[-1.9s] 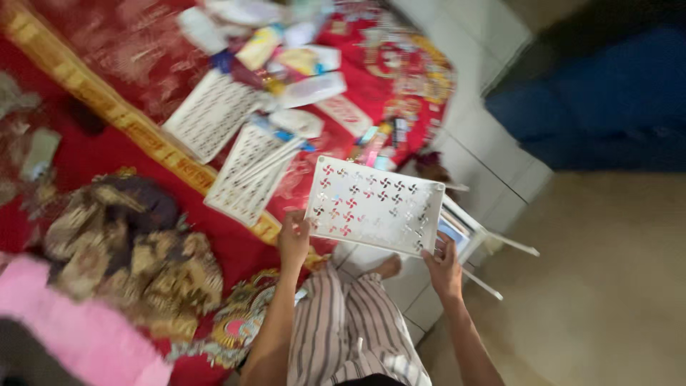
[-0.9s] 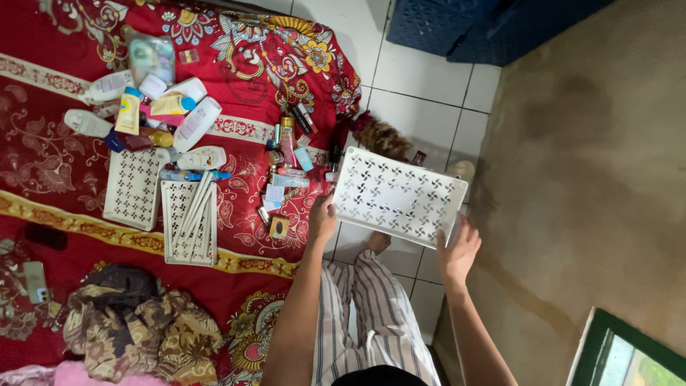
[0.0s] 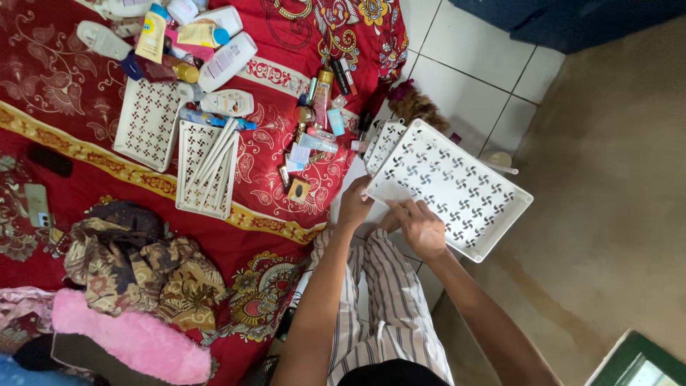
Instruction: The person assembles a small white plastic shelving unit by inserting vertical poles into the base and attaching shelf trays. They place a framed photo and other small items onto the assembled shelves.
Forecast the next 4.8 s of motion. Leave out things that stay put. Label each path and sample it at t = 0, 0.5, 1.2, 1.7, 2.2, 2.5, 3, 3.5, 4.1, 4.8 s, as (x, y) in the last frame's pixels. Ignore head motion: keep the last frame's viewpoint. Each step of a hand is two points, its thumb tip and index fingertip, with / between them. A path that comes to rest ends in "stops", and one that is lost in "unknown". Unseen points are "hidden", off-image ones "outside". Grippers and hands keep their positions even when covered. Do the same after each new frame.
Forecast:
white perforated shelf tray: (449, 190) (447, 181) (442, 181) (440, 181) (438, 185) (441, 184) (436, 193) (432, 190) (427, 191) (423, 191)
left hand: (374, 196)/(372, 178) (371, 188)/(371, 176) (367, 188)/(369, 178) (364, 186)/(368, 178) (359, 188)/(362, 176) (375, 150)/(376, 133) (384, 142)/(393, 131) (380, 140)/(386, 136) (378, 138)/(386, 133) (382, 142)/(380, 135)
right hand: (404, 217)/(389, 200) (405, 209)/(390, 196) (389, 203)/(383, 192) (384, 204)/(374, 188) (387, 190)/(386, 176) (416, 142)/(421, 116) (406, 142)/(399, 132) (399, 131)/(395, 127) (398, 133)/(392, 130) (392, 131)/(390, 126)

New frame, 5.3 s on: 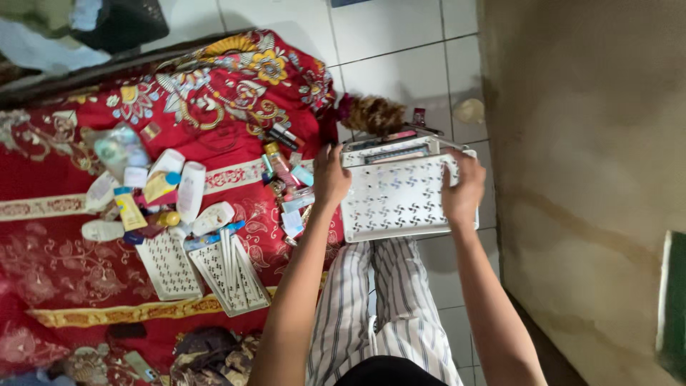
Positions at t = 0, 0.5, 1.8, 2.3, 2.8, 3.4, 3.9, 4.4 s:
white perforated shelf tray: (402, 197) (404, 185) (408, 174) (407, 171) (404, 172) (397, 174) (397, 176) (407, 171)
left hand: (348, 166)/(343, 143) (446, 144)/(440, 137) (442, 136)/(439, 130) (454, 129)/(452, 124) (447, 135)/(445, 128) (445, 134)/(442, 123) (449, 130)/(446, 115) (463, 211)/(463, 201)
right hand: (445, 167)/(447, 151) (469, 145)/(459, 128) (462, 132)/(458, 125) (466, 129)/(464, 121) (463, 132)/(461, 123) (461, 140)/(452, 125) (456, 147)/(459, 128) (471, 207)/(469, 197)

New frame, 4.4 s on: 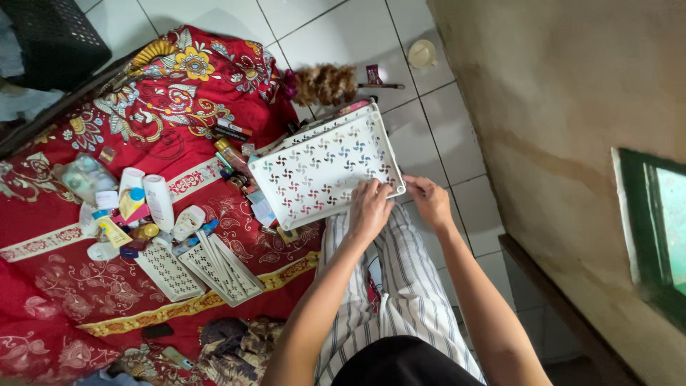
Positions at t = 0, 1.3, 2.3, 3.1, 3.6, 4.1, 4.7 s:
white perforated shelf tray: (327, 167) (325, 167) (351, 167) (354, 162) (348, 168) (340, 151) (307, 166)
left hand: (391, 200)/(389, 190) (385, 195)/(388, 193) (276, 206)/(255, 200) (238, 161)/(244, 150) (254, 217)/(245, 210) (250, 223)/(259, 215) (253, 260)/(249, 254)
right hand: (409, 189)/(406, 178) (400, 189)/(402, 181) (382, 188)/(394, 175) (363, 115)/(372, 123) (347, 178)/(361, 177) (336, 173)/(351, 175) (277, 234)/(262, 224)

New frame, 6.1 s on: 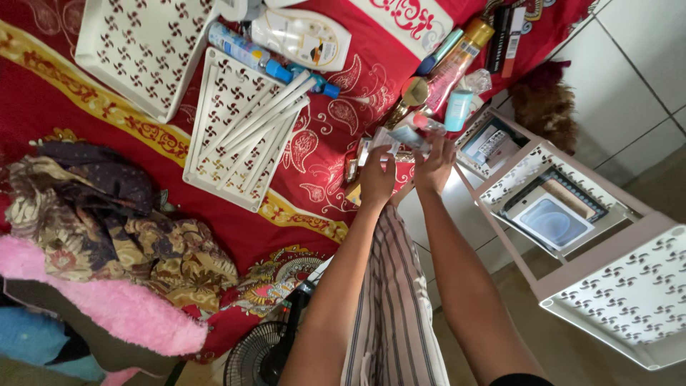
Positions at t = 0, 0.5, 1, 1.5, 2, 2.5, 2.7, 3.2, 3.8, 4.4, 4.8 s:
gray cosmetic tube: (402, 134) (381, 153) (373, 160) (431, 248) (543, 272) (552, 263) (552, 261) (545, 271) stops
clear bottle with pink cap: (429, 124) (428, 137) (437, 139) (539, 313) (594, 324) (607, 311) (613, 310) stops
round bottle with metallic cap: (414, 94) (414, 94) (414, 94) (414, 94) (414, 94) (414, 94) (414, 94) (414, 94) (414, 94) (393, 112) (381, 129)
left hand: (392, 159)/(389, 147) (404, 159)/(393, 149) (401, 172)/(387, 154) (518, 352)/(511, 322) outside outside outside outside (404, 235)/(397, 206) (402, 124)/(404, 112) (382, 155)/(386, 137)
right hand: (416, 152)/(435, 134) (426, 162)/(433, 142) (437, 140)/(455, 133) outside/(626, 382) outside outside outside outside (447, 236)/(449, 223) (412, 165)/(415, 153) (413, 171)/(414, 162)

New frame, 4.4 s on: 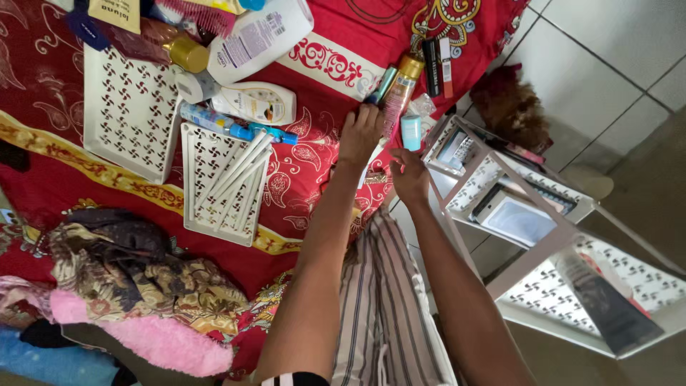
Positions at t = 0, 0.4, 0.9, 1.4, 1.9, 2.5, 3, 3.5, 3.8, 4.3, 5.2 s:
square gold perfume bottle: (357, 205) (356, 200) (355, 194) (388, 204) (532, 321) (551, 317) (545, 306) (548, 287) stops
round bottle with metallic cap: (371, 116) (361, 133) (333, 206) (344, 231) (431, 268) (459, 288) (461, 291) (465, 298) (499, 323) (542, 268) (554, 248)
left hand: (375, 125)/(375, 112) (358, 157)/(358, 139) (330, 217)/(321, 196) (343, 262)/(338, 234) (469, 373)/(475, 340) outside/(524, 359) outside/(531, 367) outside/(544, 382) outside (593, 349)/(589, 329) (517, 333)/(513, 310)
right hand: (393, 162)/(393, 150) (395, 167)/(394, 159) (342, 201)/(366, 182) (389, 220)/(396, 194) outside/(587, 374) outside outside outside outside outside outside

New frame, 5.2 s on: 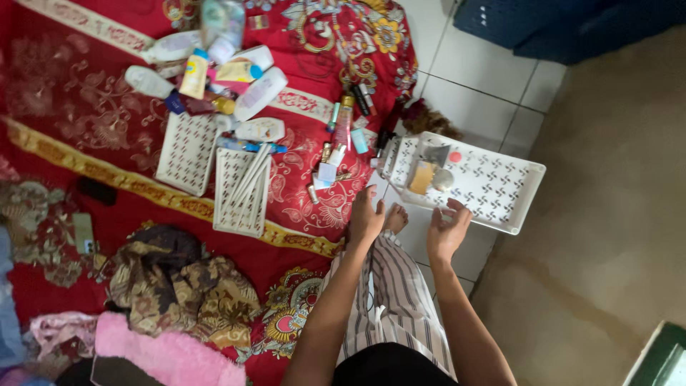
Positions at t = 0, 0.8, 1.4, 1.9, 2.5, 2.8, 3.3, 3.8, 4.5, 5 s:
small white jar with gray lid: (224, 122) (224, 122) (224, 122) (229, 136) (219, 144) (211, 117) (214, 119) (236, 145) (373, 189) (408, 214)
white jar with orange label: (222, 50) (222, 50) (222, 50) (222, 50) (222, 50) (248, 102) (250, 102) (279, 123) (439, 192) (438, 183)
left hand: (382, 201)/(374, 187) (270, 246)/(262, 238) (222, 178)/(215, 176) (226, 133)/(196, 133) (203, 131)/(173, 140) (189, 112)/(167, 103) (195, 111)/(170, 102) (217, 138)/(198, 123) (389, 194)/(371, 167) (431, 225)/(422, 195)
right hand: (436, 211)/(450, 202) (298, 212)/(296, 204) (231, 144)/(221, 136) (222, 127)/(215, 120) (212, 109)/(206, 100) (204, 104)/(196, 78) (202, 100)/(202, 74) (235, 98)/(235, 92) (431, 198)/(454, 174) (448, 194)/(467, 172)

